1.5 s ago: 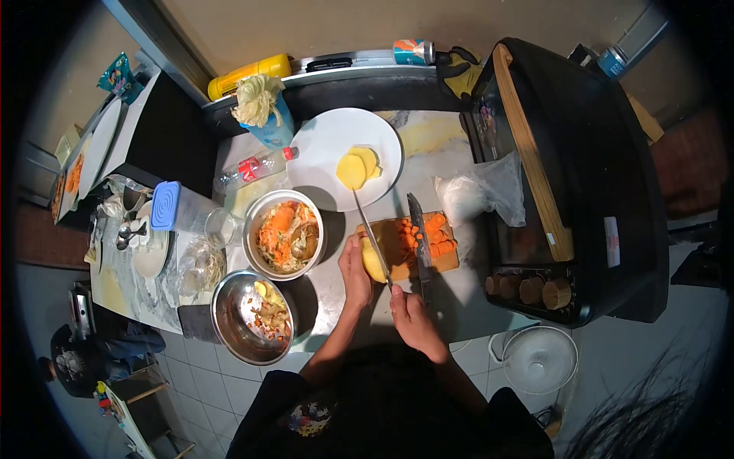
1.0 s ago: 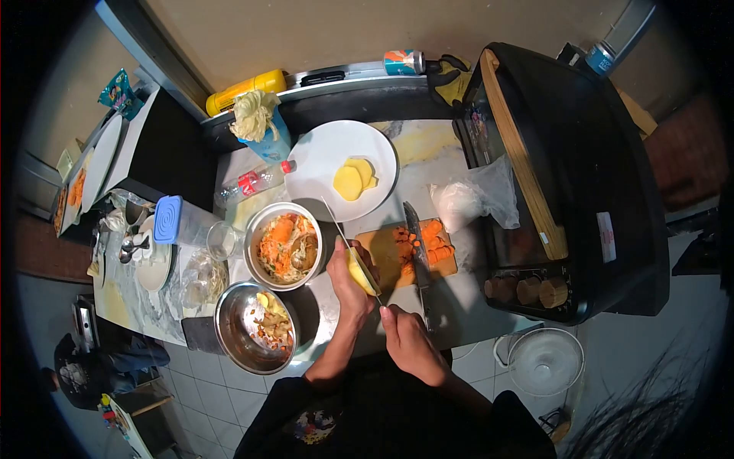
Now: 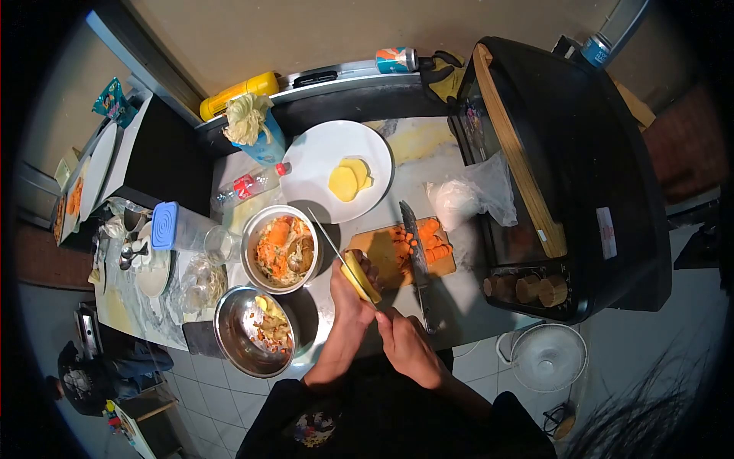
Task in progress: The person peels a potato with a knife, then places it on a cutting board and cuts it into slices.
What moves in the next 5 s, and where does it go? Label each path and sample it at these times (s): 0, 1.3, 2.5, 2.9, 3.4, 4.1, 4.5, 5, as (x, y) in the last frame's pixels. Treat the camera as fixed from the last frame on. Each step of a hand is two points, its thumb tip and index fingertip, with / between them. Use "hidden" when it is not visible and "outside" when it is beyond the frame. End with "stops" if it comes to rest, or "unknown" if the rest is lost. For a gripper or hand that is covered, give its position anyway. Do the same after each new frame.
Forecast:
long thin-bladed kitchen knife: (351, 274) (351, 281) (365, 283) (366, 284) (371, 279) (369, 294) (370, 293) (390, 270)
peeled yellow potato: (361, 278) (358, 282) (364, 281) (362, 282) (355, 280) (345, 295) (346, 292) (382, 266)
left hand: (343, 250)/(356, 260) (341, 257)/(353, 265) (348, 257)/(362, 261) (334, 252)/(352, 266) (302, 262)/(343, 255) (320, 292)/(343, 282) (334, 294)/(350, 274) (367, 252)/(380, 250)
right hand: (380, 314)/(385, 325) (379, 321)/(389, 329) (392, 321)/(398, 331) (388, 325)/(396, 334) (396, 324)/(397, 333) (396, 338)/(403, 338) (389, 338)/(395, 339) (404, 304)/(406, 319)

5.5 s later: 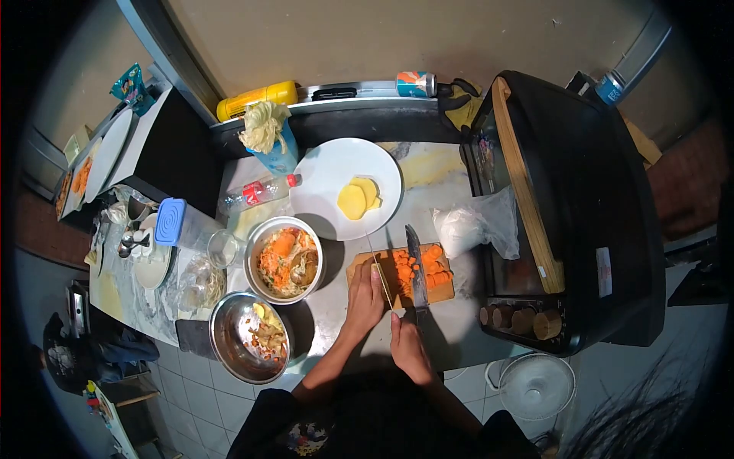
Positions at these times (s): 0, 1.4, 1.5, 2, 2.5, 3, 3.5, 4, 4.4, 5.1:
left hand: (374, 270)/(374, 258) (369, 275)/(370, 275) (371, 274)/(371, 275) (372, 253)/(369, 251) (410, 246)/(411, 239) (410, 248)/(410, 242) (408, 245)/(409, 238) (405, 237)/(409, 228) (370, 258)/(372, 257) (369, 259)/(383, 271)
right hand: (395, 315)/(394, 330) (388, 322)/(386, 337) (389, 321)/(389, 335) (392, 321)/(391, 336) (394, 319)/(395, 336) (393, 319)/(395, 334) (396, 318)/(400, 333) (397, 316)/(401, 333) (404, 313)/(405, 332) (406, 315)/(406, 344)

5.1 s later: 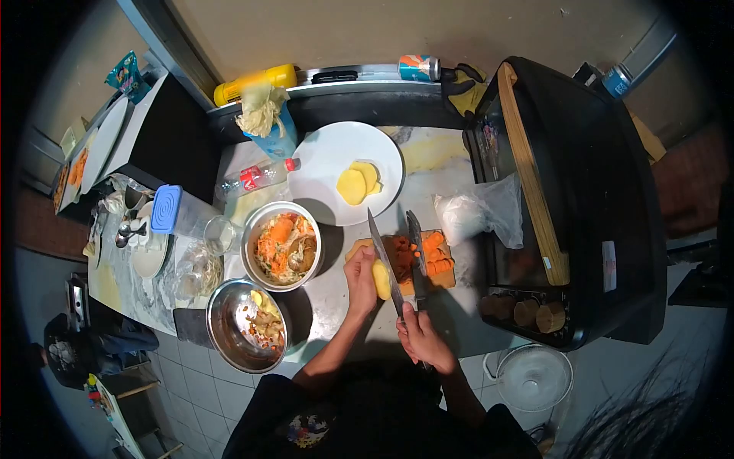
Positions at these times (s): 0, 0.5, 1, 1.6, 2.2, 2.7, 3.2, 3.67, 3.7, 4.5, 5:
long thin-bladed kitchen knife: (390, 273) (380, 264) (378, 265) (380, 267) (369, 274) (369, 277) (369, 278) (366, 279) (366, 279) (387, 273) (385, 265)
left hand: (369, 245)/(383, 258) (356, 252)/(375, 252) (356, 259)/(373, 260) (358, 251)/(377, 260) (364, 254)/(374, 259) (367, 260)/(374, 264) (365, 262)/(375, 267) (366, 262)/(376, 264) (367, 263)/(377, 264) (376, 259)/(386, 254) (388, 300)/(383, 260)
right hand: (406, 304)/(406, 333) (393, 310)/(391, 329) (392, 309)/(392, 324) (396, 309)/(393, 329) (389, 319)/(394, 327) (390, 317)/(397, 325) (392, 320)/(400, 328) (392, 322)/(402, 329) (393, 321)/(402, 329) (401, 305)/(406, 317) (401, 301)/(404, 315)

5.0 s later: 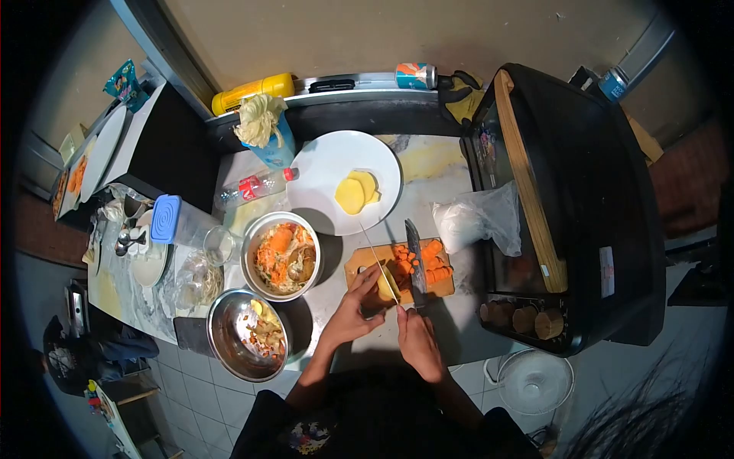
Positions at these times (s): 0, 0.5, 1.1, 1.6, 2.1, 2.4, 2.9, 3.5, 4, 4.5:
long thin-bladed kitchen knife: (384, 274) (380, 274) (378, 280) (382, 280) (387, 284) (391, 289) (389, 287) stops
left hand: (387, 308)/(382, 269) (392, 303)/(381, 265) (387, 302)/(377, 267) (389, 301)/(377, 268) (376, 285)/(365, 276) (409, 249)/(409, 238) (415, 246)/(416, 230) (421, 250)/(430, 220) (425, 243)/(432, 215) (420, 242)/(428, 218)

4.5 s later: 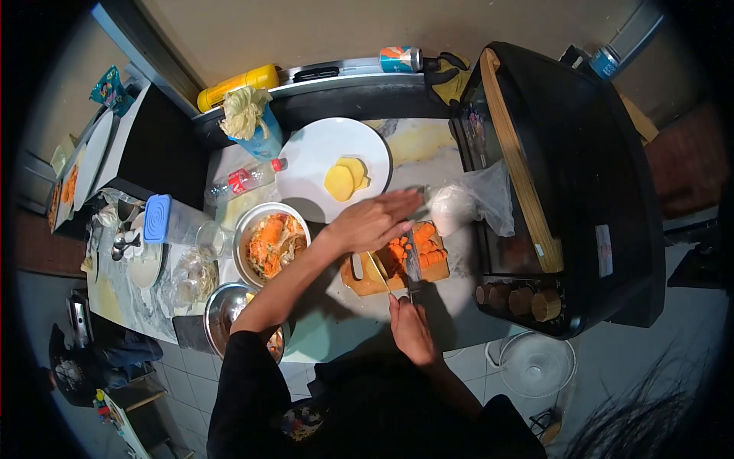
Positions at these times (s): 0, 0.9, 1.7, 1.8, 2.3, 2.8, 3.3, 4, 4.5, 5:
left hand: (410, 225)/(418, 201) (407, 222)/(419, 197) (409, 218)/(424, 198) (408, 223)/(421, 204) (411, 219)/(420, 199) (412, 213)/(420, 193) (407, 224)/(417, 209) (381, 173)/(385, 176) (384, 274)/(377, 252) (379, 274)/(369, 255)

